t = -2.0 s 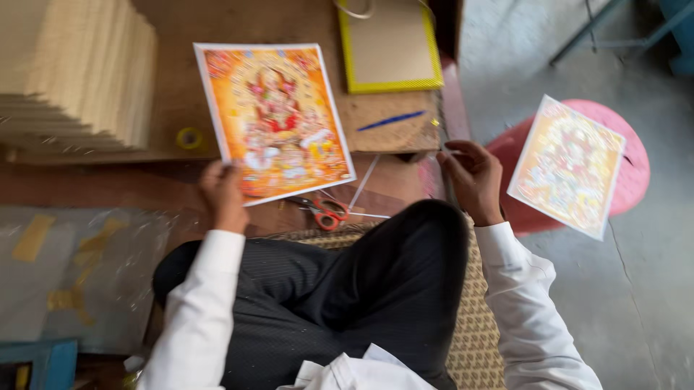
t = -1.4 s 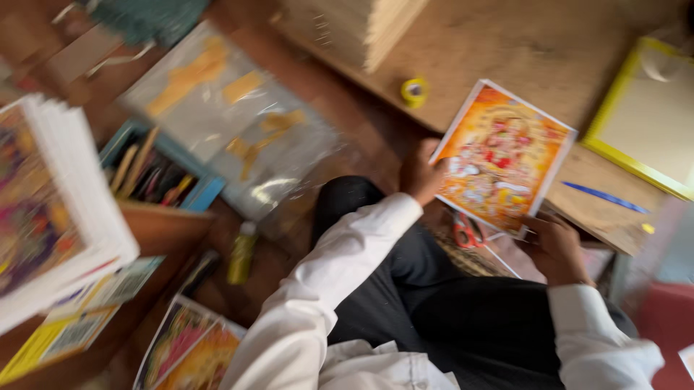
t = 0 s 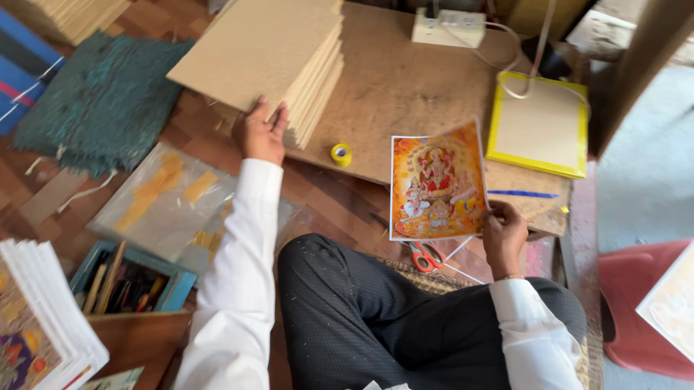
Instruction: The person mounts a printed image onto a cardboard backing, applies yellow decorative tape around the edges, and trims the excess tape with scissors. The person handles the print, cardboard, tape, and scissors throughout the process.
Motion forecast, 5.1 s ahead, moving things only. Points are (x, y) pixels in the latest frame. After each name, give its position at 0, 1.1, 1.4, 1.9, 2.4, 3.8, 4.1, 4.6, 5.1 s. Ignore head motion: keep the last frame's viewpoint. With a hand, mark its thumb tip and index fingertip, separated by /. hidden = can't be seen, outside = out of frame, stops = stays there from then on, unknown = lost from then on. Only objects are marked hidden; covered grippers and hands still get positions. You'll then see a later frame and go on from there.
orange deity print: (438, 184) (519, 146) (446, 152) (416, 167) (408, 162) (407, 158) stops
brown cardboard backing: (258, 49) (412, 167) (381, 162) (411, 111) (417, 110) hidden hidden hidden hidden
left hand: (263, 99)/(260, 96) (382, 110)/(371, 101) (371, 179)/(373, 182) (378, 195)/(373, 187) (376, 207)/(370, 209) (357, 200)/(362, 172) (363, 202)/(362, 172) (366, 204)/(362, 172) (370, 204)/(365, 170)
right hand: (489, 211)/(489, 204) (551, 210)/(555, 201) (495, 195)/(496, 187) (457, 203)/(468, 189) (450, 199)/(459, 193) (423, 224)/(434, 207) (422, 220)/(428, 206) (426, 222)/(438, 206) (429, 218)/(441, 204)

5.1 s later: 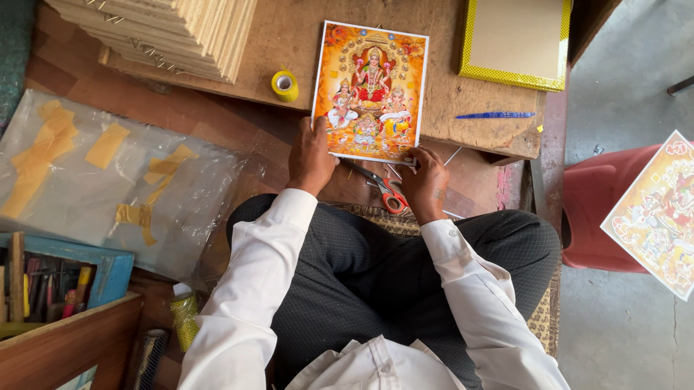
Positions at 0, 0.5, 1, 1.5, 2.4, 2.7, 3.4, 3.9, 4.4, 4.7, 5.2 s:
clear plastic sheet: hidden hidden hidden hidden hidden hidden (160, 192) (182, 221) (187, 182) (289, 95) (435, 170)
left hand: (334, 158)/(323, 118) (336, 161)/(319, 144) (337, 159)/(322, 145) (334, 157)/(324, 151) (235, 231)/(227, 227) (201, 203)/(170, 197) (167, 199)/(148, 191) (211, 233)/(207, 229) (101, 181)/(95, 179) (155, 81)/(145, 82) (400, 158)/(388, 157)
right hand: (400, 165)/(411, 148) (402, 165)/(420, 151) (407, 162)/(423, 147) (406, 160)/(422, 144) (439, 141)/(455, 129) (435, 147)/(444, 135) (428, 150)/(432, 147) (420, 149)/(423, 146) (379, 169)/(385, 171) (346, 205)/(351, 208) (427, 223)/(449, 189)

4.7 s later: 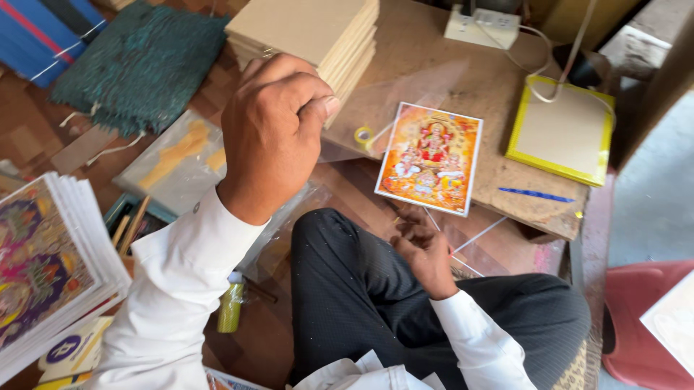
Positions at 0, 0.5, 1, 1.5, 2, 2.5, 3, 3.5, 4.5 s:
clear plastic sheet: (396, 119) (480, 216) (480, 155) (435, 161) (433, 163) (433, 163) (432, 164) (435, 162) (436, 157)
left hand: (330, 99)/(326, 99) (456, 171)/(448, 168) (474, 80)/(460, 81) (401, 174)/(402, 148) (387, 201)/(390, 185) (386, 202)/(387, 182) (387, 204)/(387, 187) (391, 205)/(390, 192) (390, 200)/(392, 191)
right hand: (397, 243)/(401, 247) (467, 277)/(493, 254) (489, 231)/(488, 224) (472, 206)/(468, 206) (465, 216)/(477, 210) (451, 227)/(465, 211) (453, 227)/(469, 211) (456, 225)/(473, 209) (459, 220)/(475, 208)

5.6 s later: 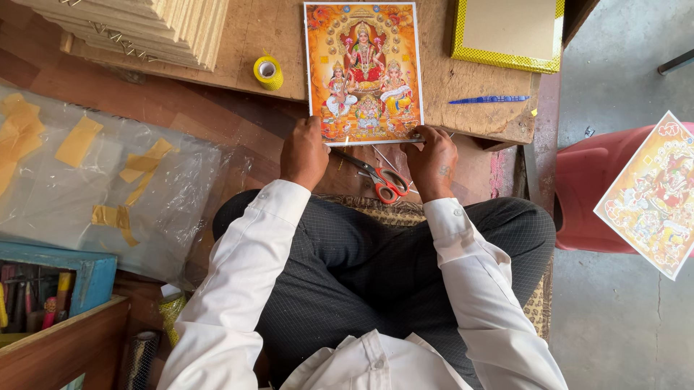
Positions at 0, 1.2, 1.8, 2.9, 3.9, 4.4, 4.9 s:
yellow tape roll: (268, 73) (268, 73) (268, 73) (268, 72) (366, 176) (362, 171) (299, 161)
left hand: (324, 145)/(318, 125) (328, 147)/(314, 129) (330, 148)/(313, 131) (288, 95)/(268, 72) (359, 185)/(364, 172) (365, 182)/(348, 185) (319, 169)/(288, 170)
right hand: (404, 147)/(418, 130) (402, 147)/(416, 130) (398, 146)/(416, 132) (407, 149)/(416, 140) (387, 173)/(381, 170) (387, 163)/(386, 166) (427, 148)/(425, 154)

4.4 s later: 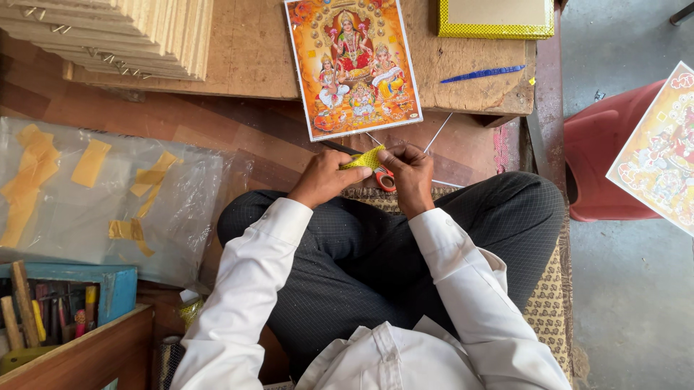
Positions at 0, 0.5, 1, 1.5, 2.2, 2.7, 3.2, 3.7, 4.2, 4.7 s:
yellow tape roll: (361, 161) (299, 159) (305, 167) (304, 164) (304, 166) (306, 165) (307, 164) (305, 164) (306, 164) (315, 164)
left hand: (365, 172)/(350, 177) (320, 164)/(289, 169) (316, 155)/(308, 155) (314, 150)/(308, 152) (315, 150)/(309, 152) (316, 149)/(310, 151) (316, 149)/(310, 152) (317, 149)/(311, 152) (321, 148)/(316, 148) (329, 146)/(325, 150)
right hand: (386, 151)/(386, 154) (425, 132)/(424, 138) (427, 129)/(425, 139) (425, 128)/(424, 138) (424, 129)/(425, 138) (425, 127)/(430, 130) (425, 126)/(426, 126) (426, 127)/(427, 127) (431, 120)/(431, 119) (355, 160)/(347, 142)

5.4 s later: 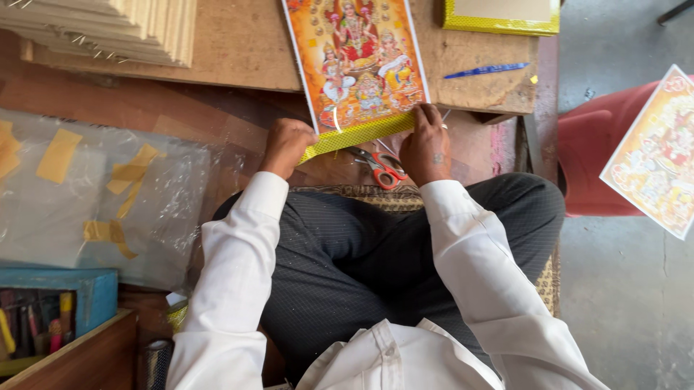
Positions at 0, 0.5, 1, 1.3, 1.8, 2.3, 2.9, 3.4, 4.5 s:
blue craft knife: (486, 70) (486, 70) (464, 75) (439, 84) (327, 154) (338, 188) (384, 108) (389, 79) (326, 153)
left hand: (316, 137)/(315, 136) (313, 136)/(317, 101) stops
right hand: (415, 133)/(414, 107) (428, 108)/(429, 93) (479, 71)/(480, 66) (435, 92)/(432, 65) (334, 166)/(336, 153) (346, 196)/(344, 186) (381, 125)/(388, 114) (395, 88)/(399, 85) (332, 167)/(330, 155)

